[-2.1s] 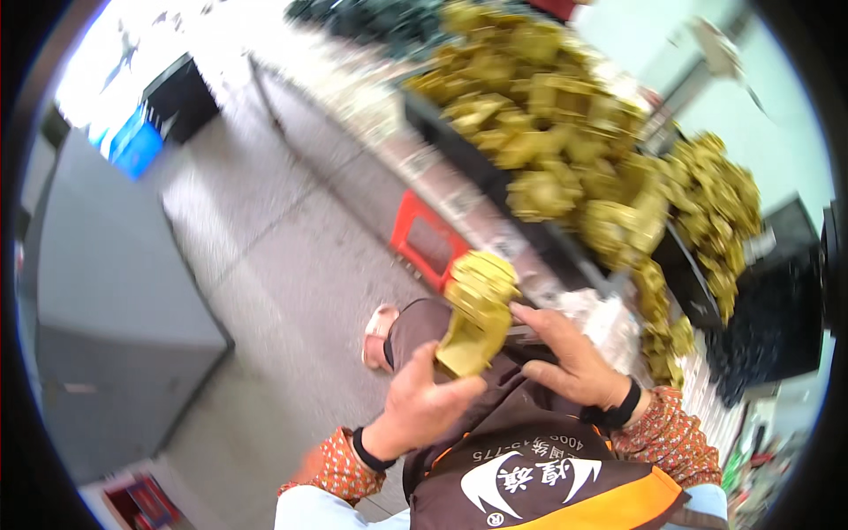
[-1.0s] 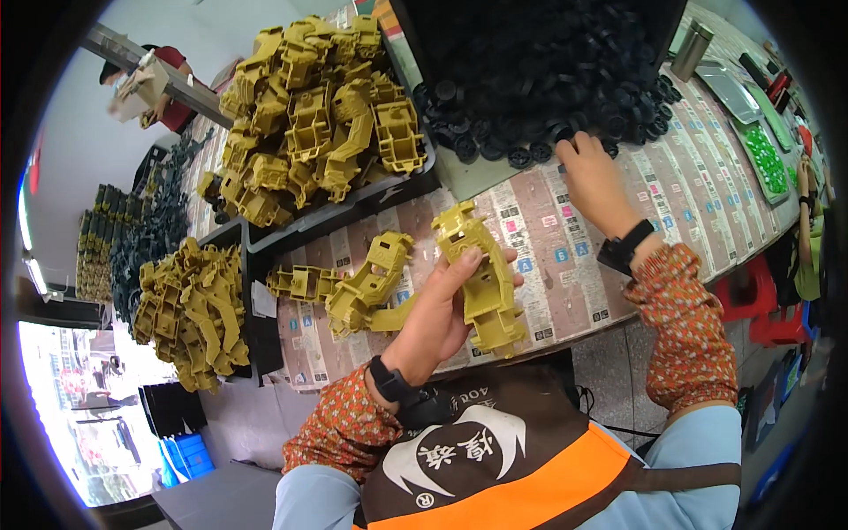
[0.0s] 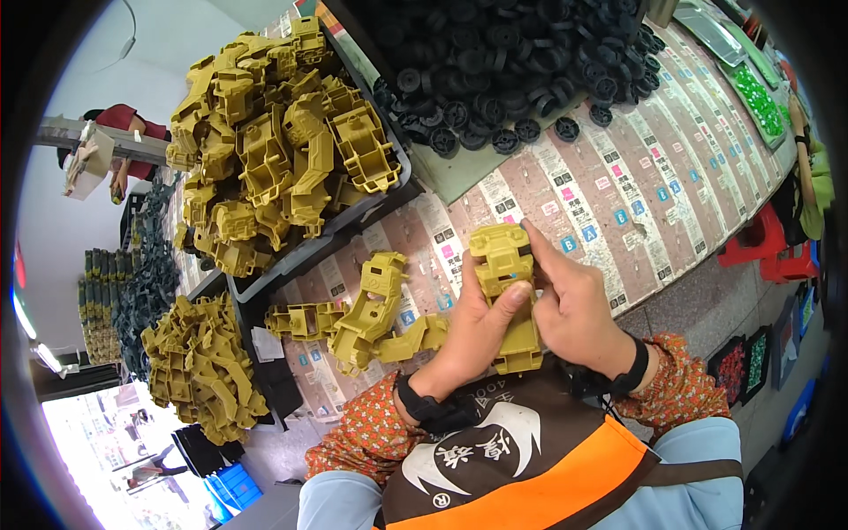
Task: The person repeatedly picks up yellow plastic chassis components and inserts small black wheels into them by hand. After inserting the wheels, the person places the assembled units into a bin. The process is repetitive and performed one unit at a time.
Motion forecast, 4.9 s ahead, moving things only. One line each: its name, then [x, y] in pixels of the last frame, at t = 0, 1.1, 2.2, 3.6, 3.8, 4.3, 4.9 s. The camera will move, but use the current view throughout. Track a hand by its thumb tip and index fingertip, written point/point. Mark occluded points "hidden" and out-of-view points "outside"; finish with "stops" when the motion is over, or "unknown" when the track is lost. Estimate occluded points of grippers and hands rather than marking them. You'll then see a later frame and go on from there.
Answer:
yellow plastic chassis: [507, 294] [445, 246] [450, 249] [480, 297] [483, 296] [484, 295] [436, 267]
small black wheel: [526, 250] [426, 187] [438, 192] hidden hidden [450, 269] hidden
small black wheel: hidden [520, 258] [502, 283] hidden hidden hidden hidden
small black wheel: hidden hidden hidden [507, 239] [504, 245] [506, 259] [425, 212]
left hand: [523, 283]/[497, 243] [454, 231]/[441, 215] [452, 239]/[446, 216] [459, 280]/[463, 236] [469, 278]/[461, 234] [473, 272]/[461, 236] [425, 242]/[412, 221]
right hand: [553, 288]/[528, 223] [528, 278]/[521, 246] [551, 138]/[545, 127] [511, 256]/[506, 237] [514, 265]/[503, 238] [519, 275]/[495, 241] [506, 240]/[507, 223]

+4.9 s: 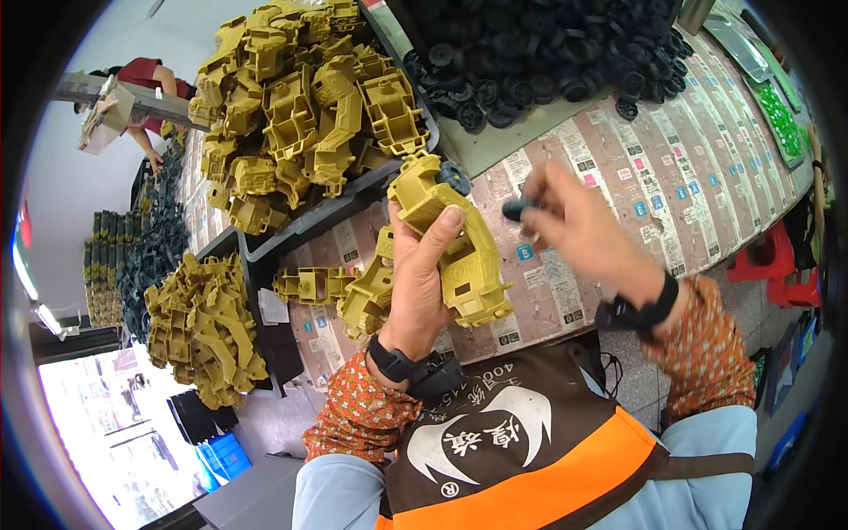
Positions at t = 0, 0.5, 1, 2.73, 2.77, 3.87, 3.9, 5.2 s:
yellow plastic chassis: [453, 241] [443, 230] [439, 228] [239, 187] [239, 187] [239, 187] [239, 187] hidden
yellow plastic chassis: [371, 289] [371, 289] [371, 289] [371, 289] [371, 289] [347, 301] [348, 291] [405, 287]
small black wheel: [453, 178] [434, 169] [426, 170] [208, 186] [208, 186] hidden hidden hidden
small black wheel: [517, 209] [513, 254] [514, 250] [223, 233] [219, 233] hidden hidden hidden
small black wheel: [627, 109] [627, 109] [627, 109] [627, 109] [627, 109] [627, 109] [627, 109] [632, 186]
left hand: [452, 207]/[439, 186] [457, 209]/[381, 172] [461, 213]/[369, 175] [202, 194]/[188, 175] [197, 196]/[184, 176] [387, 305]/[354, 241] [383, 301]/[352, 238] [421, 285]/[434, 225]
right hand: [529, 217]/[532, 200] [532, 276]/[515, 241] [528, 271]/[514, 237] [453, 312]/[422, 275] [441, 313]/[412, 274] [525, 153]/[511, 133] [537, 127]/[526, 107] [635, 199]/[630, 170]

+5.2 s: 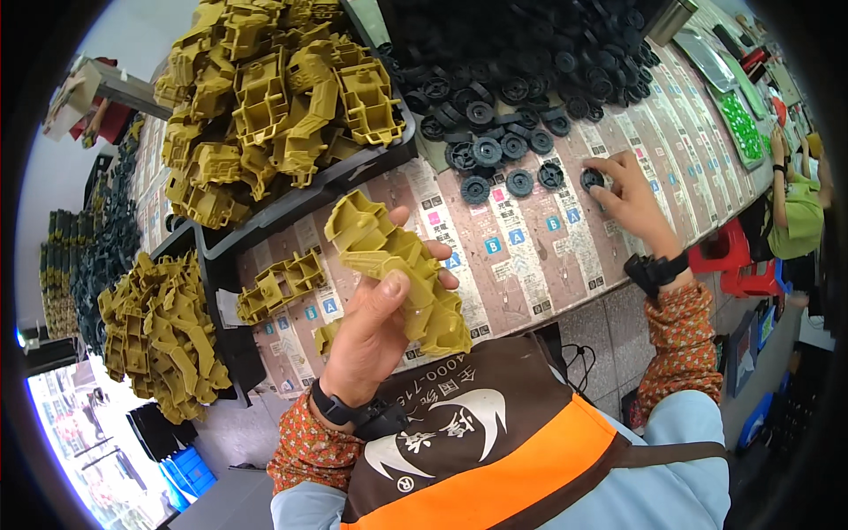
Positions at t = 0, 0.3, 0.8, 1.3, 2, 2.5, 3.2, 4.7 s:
yellow plastic chassis: [400, 272] [424, 272] [446, 286] [450, 298] [461, 307] [401, 281] [391, 265] [433, 272]
small black wheel: [592, 179] [578, 207] [488, 222] [480, 237] [488, 259] [403, 209] [381, 198] hidden
small black wheel: [476, 189] [476, 189] [476, 189] [476, 189] [476, 189] [467, 227] [454, 283] hidden
left hand: [399, 274]/[406, 214] [417, 249]/[443, 217] [447, 272]/[438, 231] [471, 286]/[437, 243] [481, 297]/[450, 252] [403, 245]/[405, 221] [392, 238]/[381, 211] [388, 237]/[409, 210]
right hand: [597, 191]/[592, 163] [583, 207]/[581, 191] [491, 235]/[479, 211] [479, 246]/[468, 223] [503, 290]/[475, 241] [495, 203]/[468, 173] [470, 298]/[448, 257] [515, 218]/[515, 191]

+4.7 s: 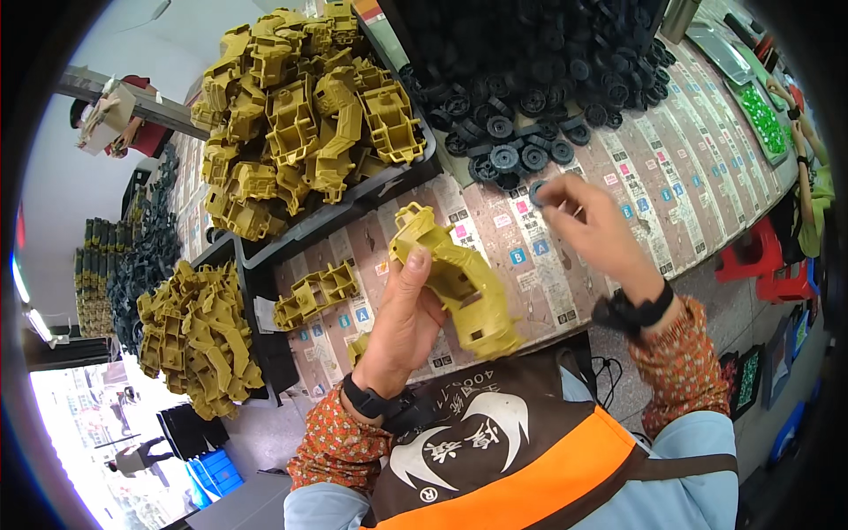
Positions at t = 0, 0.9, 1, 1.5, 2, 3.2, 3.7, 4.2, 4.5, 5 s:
yellow plastic chassis: [457, 281] [473, 294] [476, 296] [481, 297] [487, 303] [428, 269] [414, 263] [149, 240] [165, 205] [192, 206]
small black wheel: hidden hidden hidden hidden [460, 281] hidden [361, 263] hidden hidden hidden
small black wheel: [541, 195] [496, 250] [500, 249] [511, 256] [506, 266] [412, 210] [404, 218] hidden hidden hidden
small black wheel: hidden [546, 186] [546, 186] [546, 186] [546, 186] [498, 280] [477, 285] hidden hidden hidden
left hand: [413, 248]/[436, 223] [464, 268]/[444, 231] [472, 272]/[445, 232] [499, 288]/[451, 237] [496, 283]/[459, 237] [390, 246]/[374, 215] [404, 245]/[350, 220] [186, 178]/[174, 168] [178, 188]/[162, 166] [190, 193]/[187, 168]
right hand: [538, 228]/[538, 203] [507, 260]/[487, 229] [511, 261]/[490, 229] [524, 281]/[507, 233] [549, 265]/[519, 228] [505, 293]/[495, 264] [517, 325]/[481, 269] [535, 258]/[495, 222] [566, 245]/[545, 230] [590, 241]/[568, 223]

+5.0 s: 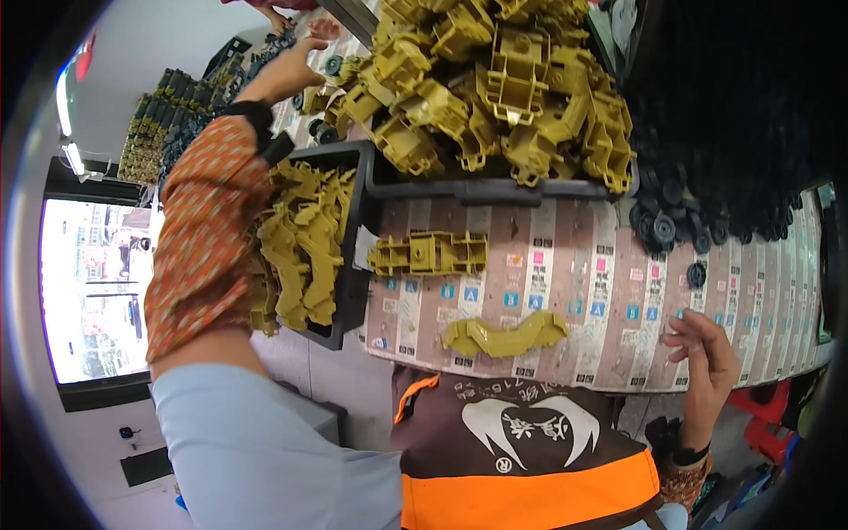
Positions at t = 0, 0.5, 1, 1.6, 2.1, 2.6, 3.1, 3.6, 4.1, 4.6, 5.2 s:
yellow plastic chassis: [428, 253] [445, 245] [506, 322] [600, 348] [596, 348] [585, 328] [570, 286] [576, 290] [579, 298] [589, 303] [607, 286]
small black wheel: [697, 274] [697, 274] [699, 276] [652, 296] [640, 307] [621, 276] [591, 222] [592, 224] [601, 233] [630, 253] hidden
small black wheel: hidden hidden hidden [680, 245] [680, 245] [676, 241] [638, 339] [630, 342] [627, 346] hidden hidden
left hand: [317, 76]/[324, 48] [432, 268]/[470, 228] [512, 341]/[540, 204] [623, 329]/[611, 282] [618, 335]/[602, 279] [610, 310]/[597, 263] [589, 259]/[565, 221] [599, 274]/[562, 223] [603, 284]/[568, 229] [620, 294]/[593, 228] [605, 291]/[588, 225]
right hand: [697, 337]/[691, 312] [728, 294]/[723, 271] [698, 274]/[707, 262] [645, 303]/[652, 276] [637, 331]/[642, 300] [665, 248]/[675, 215] [616, 347]/[609, 303] [612, 342]/[599, 307] [603, 363]/[599, 323] [605, 372]/[597, 328] [643, 330]/[636, 312]

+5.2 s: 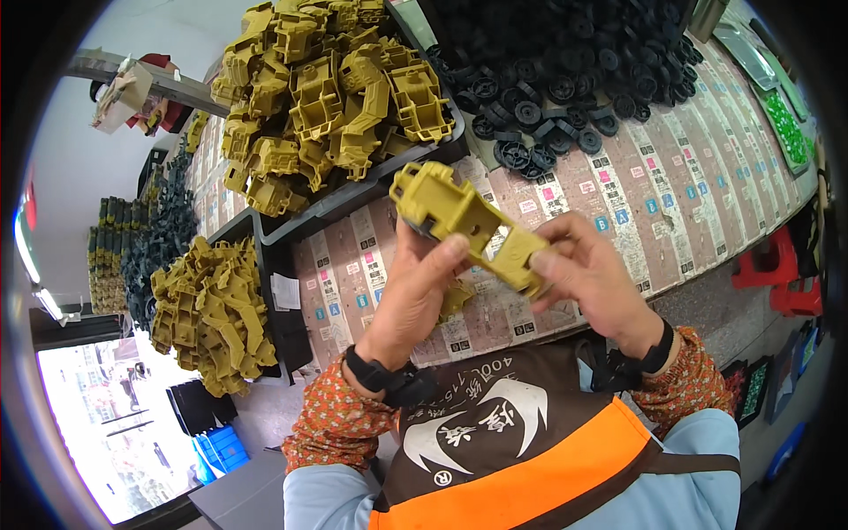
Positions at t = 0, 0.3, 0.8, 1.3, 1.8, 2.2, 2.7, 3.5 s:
yellow plastic chassis: [473, 229] [450, 251] [460, 262] [488, 274] [495, 271] [449, 262] [446, 267] [440, 255]
small black wheel: hidden hidden hidden [456, 240] [465, 242] [413, 220] [407, 224] hidden
small black wheel: hidden hidden [532, 191] [511, 219] [516, 232] [459, 205] [455, 213] [442, 198]
left hand: [457, 233]/[437, 186] [433, 221]/[452, 198] [462, 229]/[459, 207] [503, 256]/[464, 205] [513, 260]/[471, 204] [464, 233]/[429, 194] [455, 238]/[427, 202] [431, 226]/[428, 206]
right hand: [539, 253]/[533, 241] [556, 150]/[537, 135] [535, 204]/[536, 185] [516, 233]/[506, 207] [530, 269]/[513, 220] [527, 149]/[516, 139] [556, 140]/[552, 136] [512, 242]/[508, 221]

